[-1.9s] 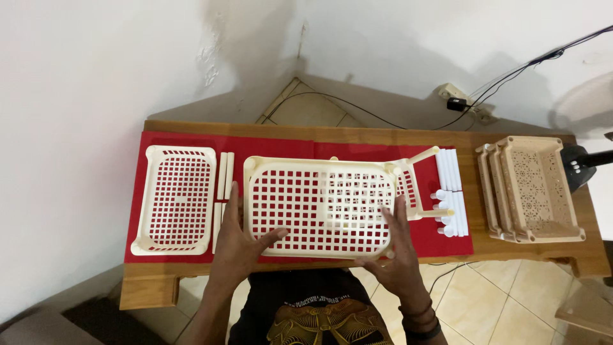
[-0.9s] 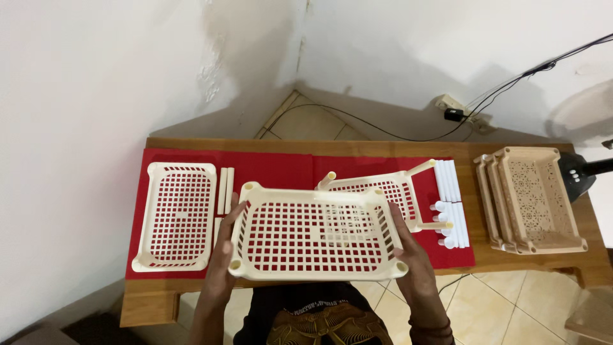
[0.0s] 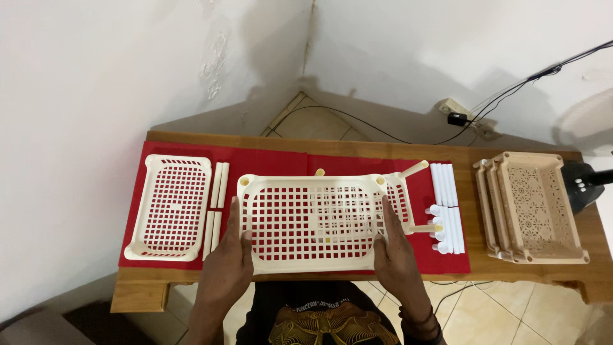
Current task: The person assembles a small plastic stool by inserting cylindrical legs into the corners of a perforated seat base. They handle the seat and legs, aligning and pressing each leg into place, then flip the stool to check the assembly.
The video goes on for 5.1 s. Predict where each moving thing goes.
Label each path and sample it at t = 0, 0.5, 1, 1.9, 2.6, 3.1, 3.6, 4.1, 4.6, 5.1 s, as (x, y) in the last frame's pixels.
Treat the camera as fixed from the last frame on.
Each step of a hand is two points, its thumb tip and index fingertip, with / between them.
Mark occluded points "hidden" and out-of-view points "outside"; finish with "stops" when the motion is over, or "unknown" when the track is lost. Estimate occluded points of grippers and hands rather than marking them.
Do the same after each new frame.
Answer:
cream perforated plastic tray: (313, 223) (317, 232) (331, 248) (277, 233) (187, 208) (160, 199) (179, 199) (190, 198) (193, 198) (184, 203)
left hand: (249, 232)/(229, 202) (261, 239)/(230, 205) (306, 223)/(303, 190) (241, 223)/(236, 195) (155, 203)/(153, 173) (129, 196)/(127, 174) (150, 199)/(147, 181) (161, 200)/(159, 183) (164, 199)/(162, 182) (169, 198)/(161, 176)
right hand: (380, 238)/(389, 197) (382, 223)/(383, 184) (388, 208)/(372, 172) (318, 241)/(336, 207) (232, 210)/(247, 181) (206, 199)/(219, 174) (214, 198)/(228, 183) (223, 200)/(236, 187) (226, 199)/(238, 184) (218, 198)/(238, 176)

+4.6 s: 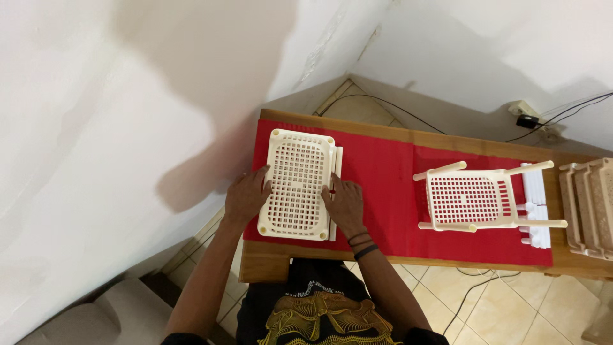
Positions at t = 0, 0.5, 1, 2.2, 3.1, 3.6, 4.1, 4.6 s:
left hand: (269, 182)/(266, 166) (277, 181)/(268, 160) (281, 181)/(271, 157) (340, 196)/(334, 169) (454, 221)/(443, 192) (481, 224)/(471, 197) (514, 226)/(500, 204) (514, 239)/(511, 214)
right hand: (324, 188)/(334, 174) (322, 186)/(339, 168) (320, 191)/(338, 167) (371, 207)/(399, 183) (467, 225)/(490, 200) (499, 227)/(522, 207) (530, 231)/(549, 207) (529, 231)/(547, 209)

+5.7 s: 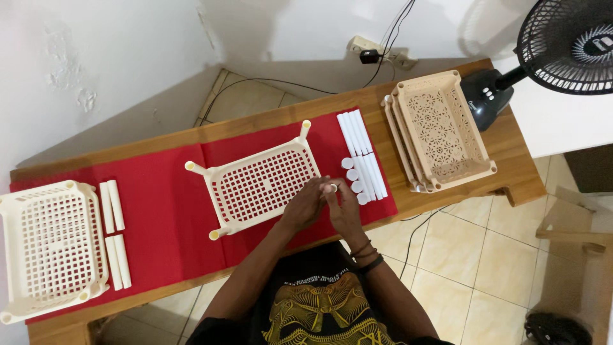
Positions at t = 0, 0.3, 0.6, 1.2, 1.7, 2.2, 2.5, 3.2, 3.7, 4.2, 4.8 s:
left hand: (328, 198)/(330, 181) (324, 197)/(328, 185) (322, 199)/(321, 192) (322, 199)/(323, 191) (324, 197)/(327, 190) (329, 199)/(328, 192) (329, 195)/(327, 192) (328, 201)/(326, 194) (329, 198)/(328, 189) (329, 200)/(327, 185) (338, 230)/(315, 169)
right hand: (326, 187)/(323, 187) (320, 178)/(321, 195) (311, 182)/(327, 199) (321, 174)/(323, 197) (325, 179)/(325, 201) (327, 177)/(332, 200) (327, 182)/(329, 204) (324, 182)/(338, 200) (327, 185)/(339, 204) (317, 168)/(326, 183) (323, 167)/(319, 149)

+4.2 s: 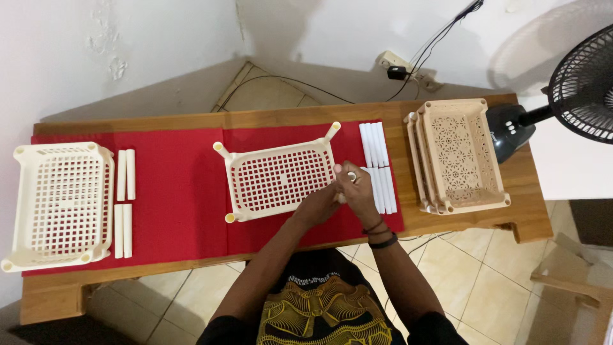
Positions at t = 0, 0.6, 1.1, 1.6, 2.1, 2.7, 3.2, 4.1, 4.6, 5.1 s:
cream cylindrical leg: (347, 186) (343, 193) (342, 180) (342, 186) (325, 191) (310, 205) (295, 189) (276, 188) (279, 187) (289, 185)
left hand: (343, 202)/(343, 187) (352, 232)/(337, 168) (344, 224)/(339, 164) (347, 229)/(335, 166) (325, 202)/(311, 172) (294, 200)/(309, 196) (299, 219)/(301, 206) (255, 198)/(253, 184) (274, 167)/(278, 156) (282, 158)/(289, 150)
right hand: (338, 168)/(345, 184) (346, 168)/(343, 149) (338, 194)/(352, 167) (342, 199)/(349, 170) (325, 206)/(323, 190) (309, 209)/(303, 193) (305, 186)/(302, 180) (310, 189)/(308, 179) (287, 219)/(291, 211) (298, 225)/(294, 197)

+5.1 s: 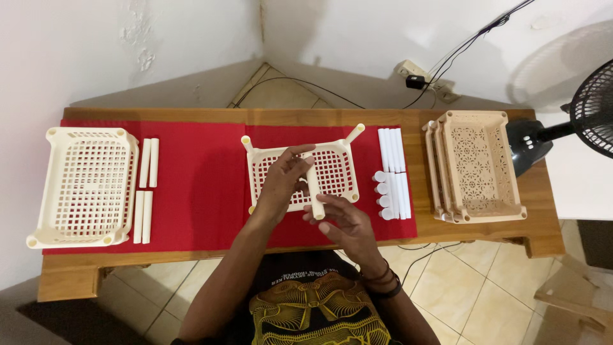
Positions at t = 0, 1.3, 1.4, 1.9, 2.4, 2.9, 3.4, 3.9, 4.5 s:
cream cylindrical leg: (314, 188) (313, 199) (316, 203) (297, 222) (202, 235) (131, 227) (133, 224) (144, 220) (160, 217)
left hand: (309, 160)/(316, 154) (314, 183)/(311, 171) (316, 183)/(310, 169) (301, 199)/(290, 178) (218, 212)/(210, 190) (155, 215)/(155, 191) (154, 218)/(153, 192) (149, 218)/(143, 200) (145, 220)/(140, 205)
right hand: (322, 227)/(319, 199) (315, 224)/(317, 207) (317, 221)/(319, 198) (303, 227)/(306, 192) (218, 237)/(229, 193) (157, 229)/(176, 191) (152, 231)/(168, 193) (165, 220)/(189, 197) (171, 219)/(190, 197)

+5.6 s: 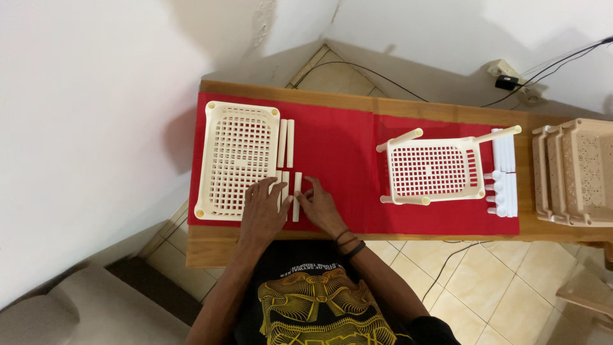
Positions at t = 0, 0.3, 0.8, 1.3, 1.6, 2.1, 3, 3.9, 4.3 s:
left hand: (291, 198)/(283, 183) (293, 197)/(284, 183) (293, 198)/(283, 184) (295, 198)/(285, 181) (301, 196)/(289, 173) (334, 193)/(326, 161) (388, 213)/(390, 185) (376, 204)/(382, 190) (381, 203)/(388, 181)
right hand: (297, 193)/(308, 179) (292, 196)/(304, 179) (293, 198)/(303, 180) (299, 202)/(307, 186) (308, 196)/(317, 170) (355, 189)/(375, 158) (405, 210)/(415, 179) (406, 202)/(402, 196) (383, 193)/(389, 211)

